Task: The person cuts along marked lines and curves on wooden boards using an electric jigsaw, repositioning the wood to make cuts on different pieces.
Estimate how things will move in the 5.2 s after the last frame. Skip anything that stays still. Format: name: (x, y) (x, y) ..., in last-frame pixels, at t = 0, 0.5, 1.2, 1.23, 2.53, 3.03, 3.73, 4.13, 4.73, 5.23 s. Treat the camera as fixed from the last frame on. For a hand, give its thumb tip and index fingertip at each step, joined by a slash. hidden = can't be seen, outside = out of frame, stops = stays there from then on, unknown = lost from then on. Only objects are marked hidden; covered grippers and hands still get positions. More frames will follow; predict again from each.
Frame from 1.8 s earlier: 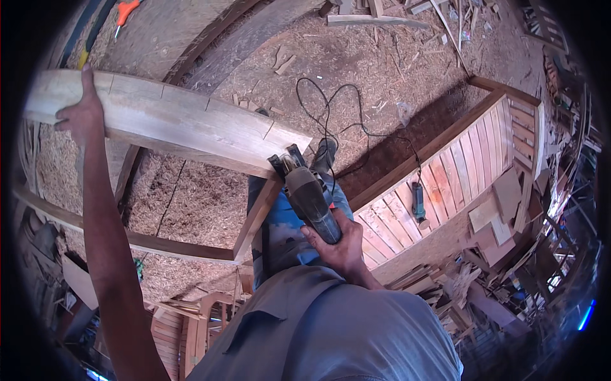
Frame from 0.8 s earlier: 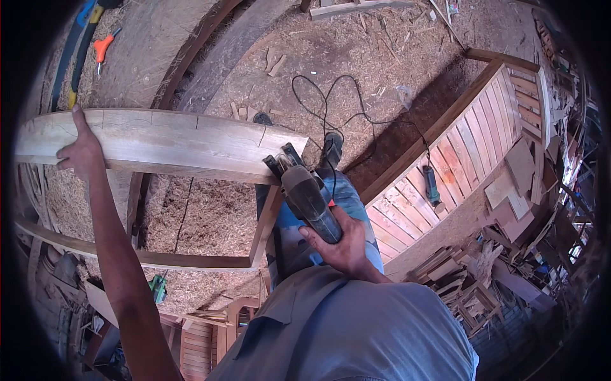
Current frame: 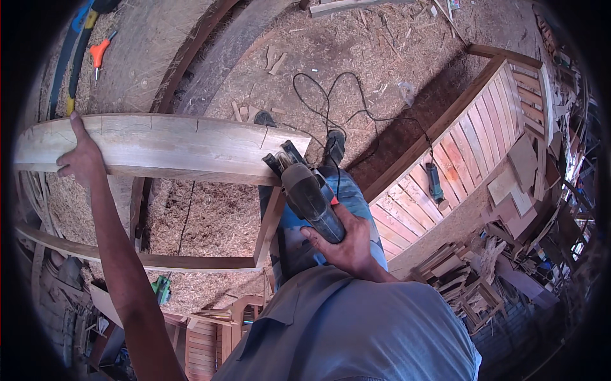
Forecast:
electric jigsaw: (306, 195) (308, 193) (312, 190) (312, 189) (314, 182) (311, 182) stops
right hand: (306, 231)/(320, 207) (308, 230)/(322, 206) (315, 225)/(333, 202) (315, 225)/(335, 203) (322, 222)/(338, 189) (324, 219)/(333, 183) (319, 219)/(335, 185) (306, 223)/(323, 194) stops

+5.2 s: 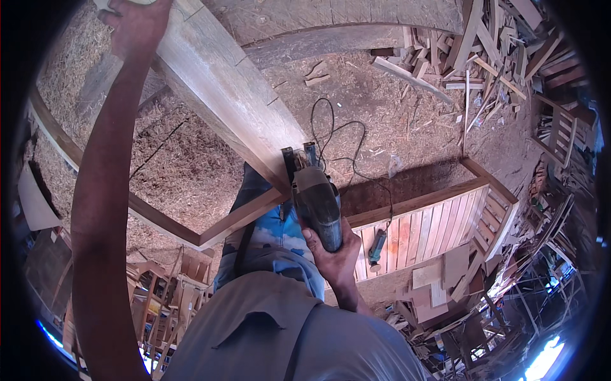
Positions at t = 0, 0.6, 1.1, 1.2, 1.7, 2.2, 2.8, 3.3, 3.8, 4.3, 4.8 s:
electric jigsaw: (316, 201) (309, 197) (311, 195) (314, 195) (323, 193) (326, 190) (327, 189) (326, 187) (325, 186) (319, 185) (312, 185)
right hand: (302, 230)/(319, 219) (295, 232)/(317, 218) (301, 231)/(323, 214) (305, 229)/(325, 211) (314, 227)/(331, 213) (318, 225)/(336, 206) (318, 226)/(338, 205) (316, 226)/(338, 201) (314, 224)/(335, 201) (308, 223)/(328, 203) (298, 223)/(318, 203)

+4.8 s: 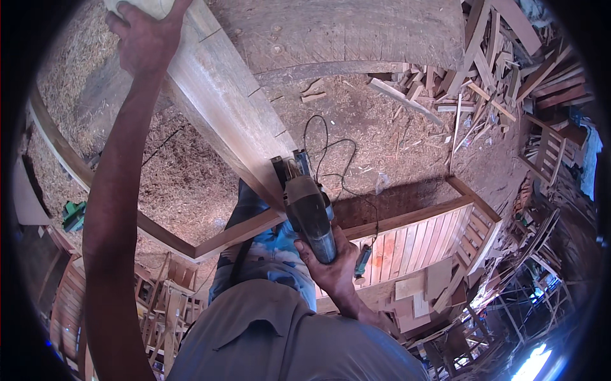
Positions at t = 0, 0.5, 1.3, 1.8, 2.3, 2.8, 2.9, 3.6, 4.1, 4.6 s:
electric jigsaw: (308, 210) (299, 209) (294, 206) (295, 204) (307, 202) (310, 198) (311, 197) (320, 192) (324, 188) (326, 184)
wooden frame with curved marked board: (213, 93) (198, 85) (192, 79) (191, 76) (211, 89) (214, 93) (215, 93) (221, 92) stops
right hand: (295, 244)/(314, 226) (285, 241)/(304, 227) (279, 240)/(298, 225) (279, 239)/(300, 222) (287, 235)/(306, 221) (295, 234)/(313, 219) (296, 234)/(314, 218) (312, 233)/(329, 207) (322, 231)/(338, 207) (330, 227)/(341, 200)

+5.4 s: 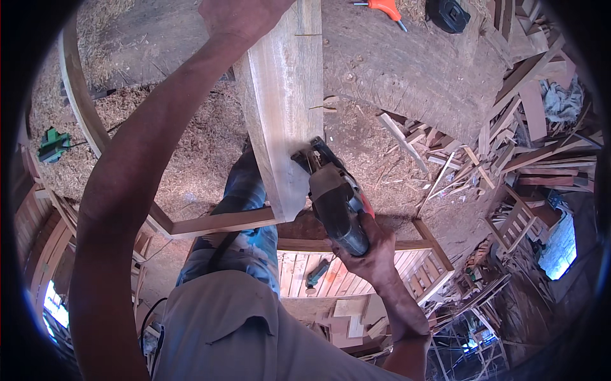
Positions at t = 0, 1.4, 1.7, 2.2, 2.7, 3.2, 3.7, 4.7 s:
electric jigsaw: (337, 201) (308, 204) (308, 202) (312, 203) (316, 204) (314, 203) (314, 200) (325, 196)
wooden frame with curved marked board: (280, 88) (256, 35) (250, 28) (252, 42) (254, 48) (249, 45) (246, 36) (255, 40)
right hand: (329, 241)/(350, 220) (285, 233)/(300, 223) (283, 231)/(300, 221) (289, 229)/(302, 222) (291, 230)/(304, 223) (290, 229)/(306, 221) (290, 228)/(305, 219) (299, 225)/(318, 217)

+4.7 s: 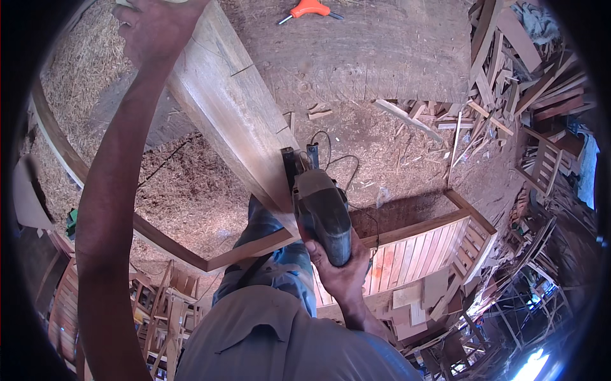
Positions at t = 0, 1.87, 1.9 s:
electric jigsaw: (323, 208) (334, 194) (333, 194)
right hand: (304, 242)/(323, 228) (326, 239)/(343, 212) (326, 239)/(343, 212)

